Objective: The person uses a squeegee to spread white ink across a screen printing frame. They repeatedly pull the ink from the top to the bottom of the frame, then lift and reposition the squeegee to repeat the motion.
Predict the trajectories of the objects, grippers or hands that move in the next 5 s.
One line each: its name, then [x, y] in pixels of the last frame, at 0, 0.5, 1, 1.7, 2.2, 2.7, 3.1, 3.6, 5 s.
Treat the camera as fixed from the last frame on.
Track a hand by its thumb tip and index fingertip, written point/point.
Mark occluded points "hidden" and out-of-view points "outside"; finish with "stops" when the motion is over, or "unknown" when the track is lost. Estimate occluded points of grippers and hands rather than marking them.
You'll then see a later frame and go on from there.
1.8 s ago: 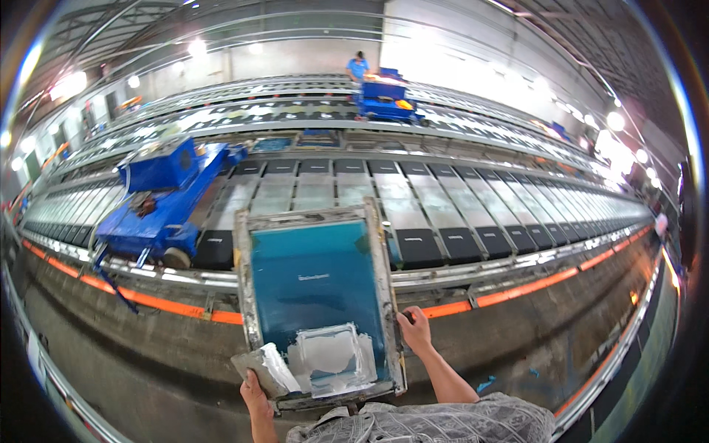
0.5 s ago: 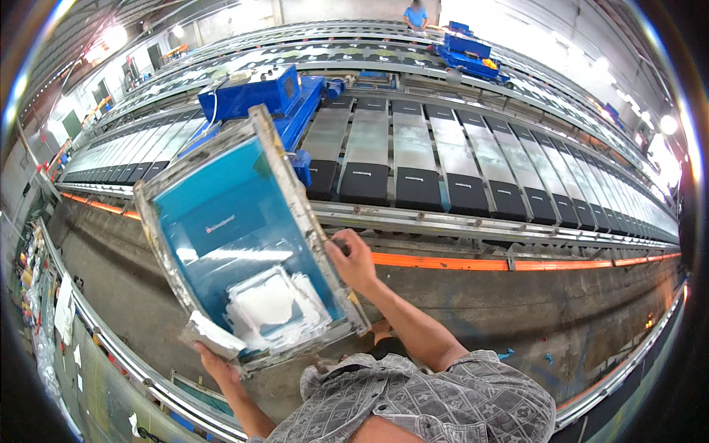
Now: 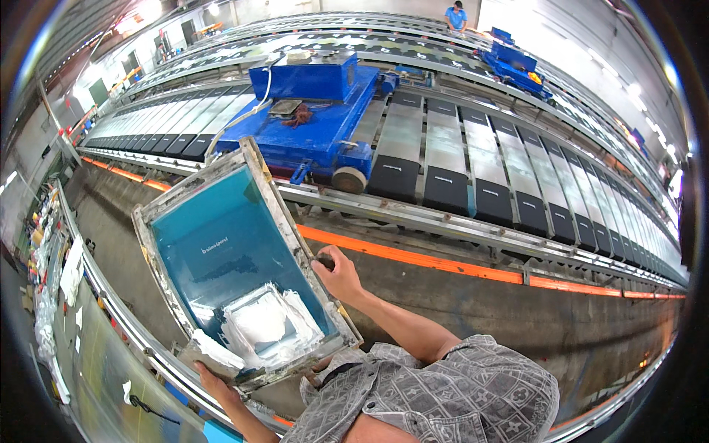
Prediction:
screen printing frame with blue mesh: [237, 272] [241, 272] [245, 263] [253, 257] [255, 250] [252, 259] [240, 267] [250, 211] [333, 167]
ink-stained squeegee: [211, 357] [216, 358] [214, 349] [211, 335] [205, 323] [210, 335] [213, 351] [198, 282] [267, 174]
left hand: [194, 364]/[203, 356] [201, 365]/[213, 358] [197, 356]/[209, 350] [195, 339]/[208, 340] [188, 323]/[201, 315] [192, 340]/[201, 332] [197, 359]/[205, 353] [181, 282]/[191, 279] [258, 162]/[261, 172]
right hand: [314, 264]/[321, 256] [317, 262]/[323, 253] [322, 263]/[329, 256] [320, 268]/[329, 260] [321, 274]/[331, 262] [322, 269]/[328, 259] [312, 261]/[317, 251] [316, 205]/[319, 203] [380, 166]/[384, 170]

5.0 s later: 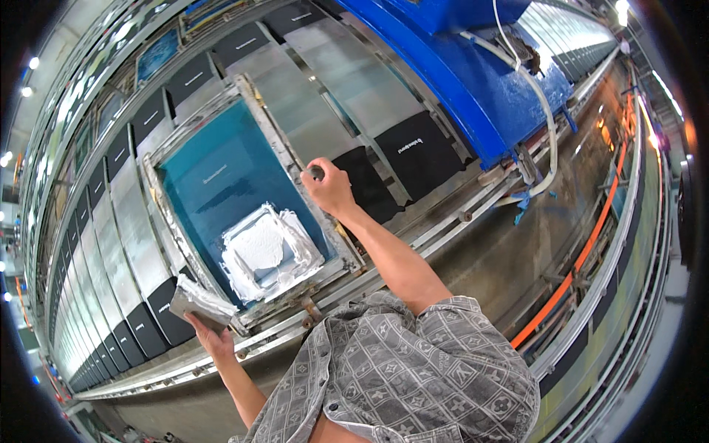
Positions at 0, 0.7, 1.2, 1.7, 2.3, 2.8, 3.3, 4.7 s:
ink-stained squeegee: [202, 305] [206, 313] [210, 304] [223, 288] [277, 267] [267, 242] [271, 242] [258, 218]
left hand: [185, 316]/[192, 303] [193, 319]/[202, 317] [213, 307]/[211, 313] [232, 298]/[223, 302] [272, 282]/[267, 267] [264, 253]/[254, 251] [263, 247]/[258, 249] [256, 227]/[248, 224]
right hand: [305, 175]/[312, 169] [398, 185]/[398, 176] [438, 228]/[437, 229] [435, 214]/[435, 218] [318, 162]/[326, 165] [293, 171]/[301, 163] [286, 236]/[286, 232] [273, 218]/[274, 211]

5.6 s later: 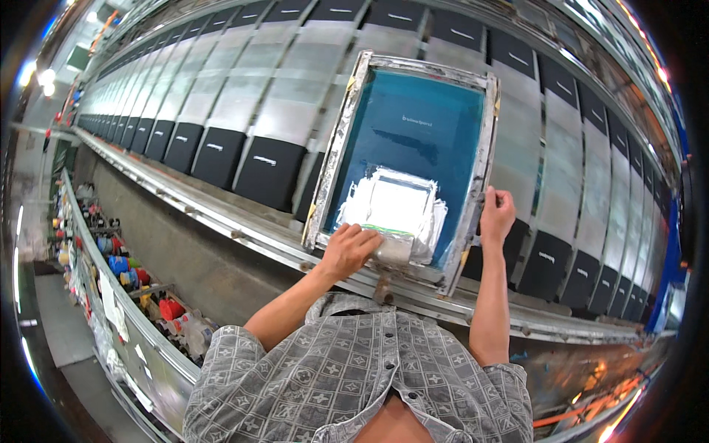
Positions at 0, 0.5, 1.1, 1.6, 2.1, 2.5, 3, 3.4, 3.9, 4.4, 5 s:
screen printing frame with blue mesh: [404, 166] [352, 153] [351, 153] [351, 153] [351, 153] [351, 153] [321, 142] [286, 137] stops
ink-stained squeegee: [384, 246] [338, 221] [350, 183] [354, 179] [361, 163] [350, 179] [305, 215] [269, 196] [287, 142] [289, 144] [289, 151]
left hand: [367, 249]/[377, 241] [325, 224]/[326, 215] [340, 188]/[337, 179] [342, 180]/[339, 174] [350, 169]/[347, 163] [338, 184]/[333, 174] [288, 213]/[296, 207] [263, 200]/[262, 191] [280, 151]/[279, 144] [281, 153]/[276, 147] [281, 161]/[276, 153]
right hand: [489, 188]/[490, 197] [435, 179]/[439, 185] [359, 192]/[367, 187] [363, 190]/[371, 185] [368, 174]/[375, 168] [427, 175]/[437, 181] [408, 160]/[412, 173] [360, 154]/[366, 164] [287, 148]/[300, 146] [293, 157]/[301, 152] [292, 167]/[298, 161]

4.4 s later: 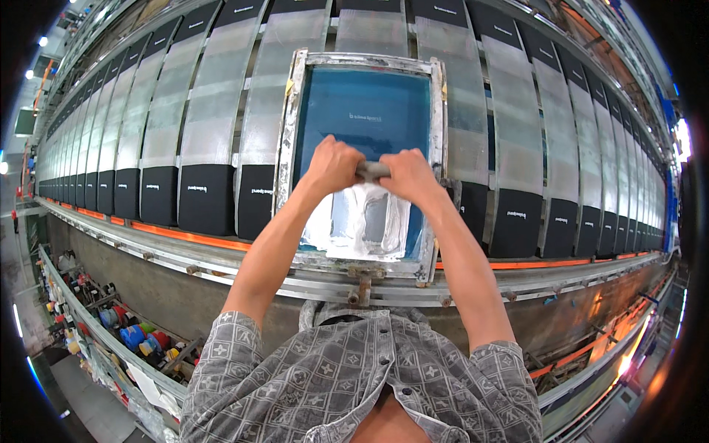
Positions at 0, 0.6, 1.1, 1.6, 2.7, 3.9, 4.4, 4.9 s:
screen printing frame with blue mesh: [361, 163] [361, 163] [358, 163] [298, 155] [276, 156] [276, 156] [269, 159] [208, 155]
ink-stained squeegee: [370, 171] [370, 178] [366, 174] [294, 228] [278, 223] [280, 220] [269, 238] [209, 219]
left hand: [361, 183]/[354, 176] [361, 192]/[354, 183] [354, 185]/[351, 175] [282, 233]/[286, 224] [271, 221]/[264, 216] [271, 224]/[264, 216] [255, 236]/[260, 225] [203, 225]/[201, 217]
right hand: [380, 185]/[387, 178] [380, 197]/[385, 188] [450, 171]/[455, 177] [394, 160]/[398, 169] [286, 227]/[294, 217] [297, 217]/[308, 203] [365, 152]/[374, 158] [281, 156]/[290, 160]

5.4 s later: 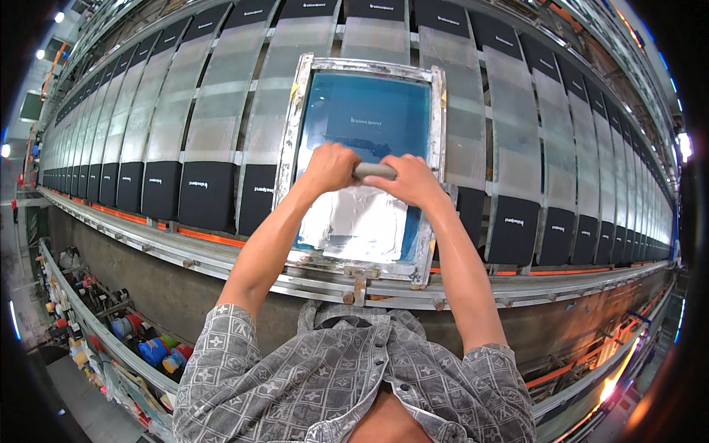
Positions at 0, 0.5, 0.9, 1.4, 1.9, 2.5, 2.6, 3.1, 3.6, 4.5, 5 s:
screen printing frame with blue mesh: [361, 165] [361, 165] [361, 165] [361, 165] [362, 165] [282, 156] stops
ink-stained squeegee: [369, 172] [369, 178] [366, 217] [367, 227] [366, 203] [276, 231] [280, 233] [286, 161] [289, 163] [283, 221] [271, 235]
left hand: [356, 184]/[349, 175] [357, 189]/[352, 182] [356, 223]/[347, 216] [357, 223]/[348, 217] [353, 211]/[359, 201] [264, 235]/[266, 227] [268, 239]/[268, 232] [278, 175]/[273, 165] [279, 177]/[274, 168] [273, 224]/[270, 216] [255, 230]/[261, 222]
right hand: [380, 178]/[389, 172] [375, 193]/[384, 183] [372, 226]/[381, 215] [373, 228]/[382, 217] [451, 172]/[454, 180] [369, 164]/[376, 171] [371, 165]/[378, 171] [290, 173]/[301, 168] [296, 178]/[302, 168] [298, 215]/[309, 207] [367, 151]/[375, 160]

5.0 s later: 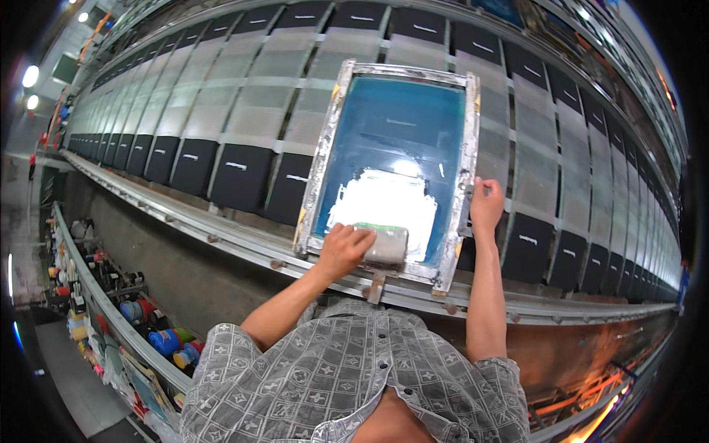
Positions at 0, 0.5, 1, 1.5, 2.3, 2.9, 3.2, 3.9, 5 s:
screen printing frame with blue mesh: [391, 167] [319, 150] [323, 157] [319, 153] [319, 153] [319, 153] [322, 157] [260, 143] [257, 142]
ink-stained squeegee: [379, 245] [304, 216] [305, 188] [316, 159] [309, 198] [311, 197] [313, 177] [242, 200] [257, 163]
left hand: [359, 238]/[370, 230] [292, 219]/[294, 212] [295, 196]/[291, 186] [306, 172]/[305, 163] [299, 205]/[298, 196] [299, 201]/[299, 190] [300, 183]/[305, 175] [232, 203]/[233, 197] [248, 173]/[248, 164]
right hand: [476, 178]/[478, 187] [399, 167]/[404, 175] [397, 173]/[403, 181] [319, 173]/[329, 165] [315, 208]/[321, 200] [360, 183]/[370, 178] [398, 165]/[406, 171] [326, 153]/[333, 160] [259, 172]/[265, 167]

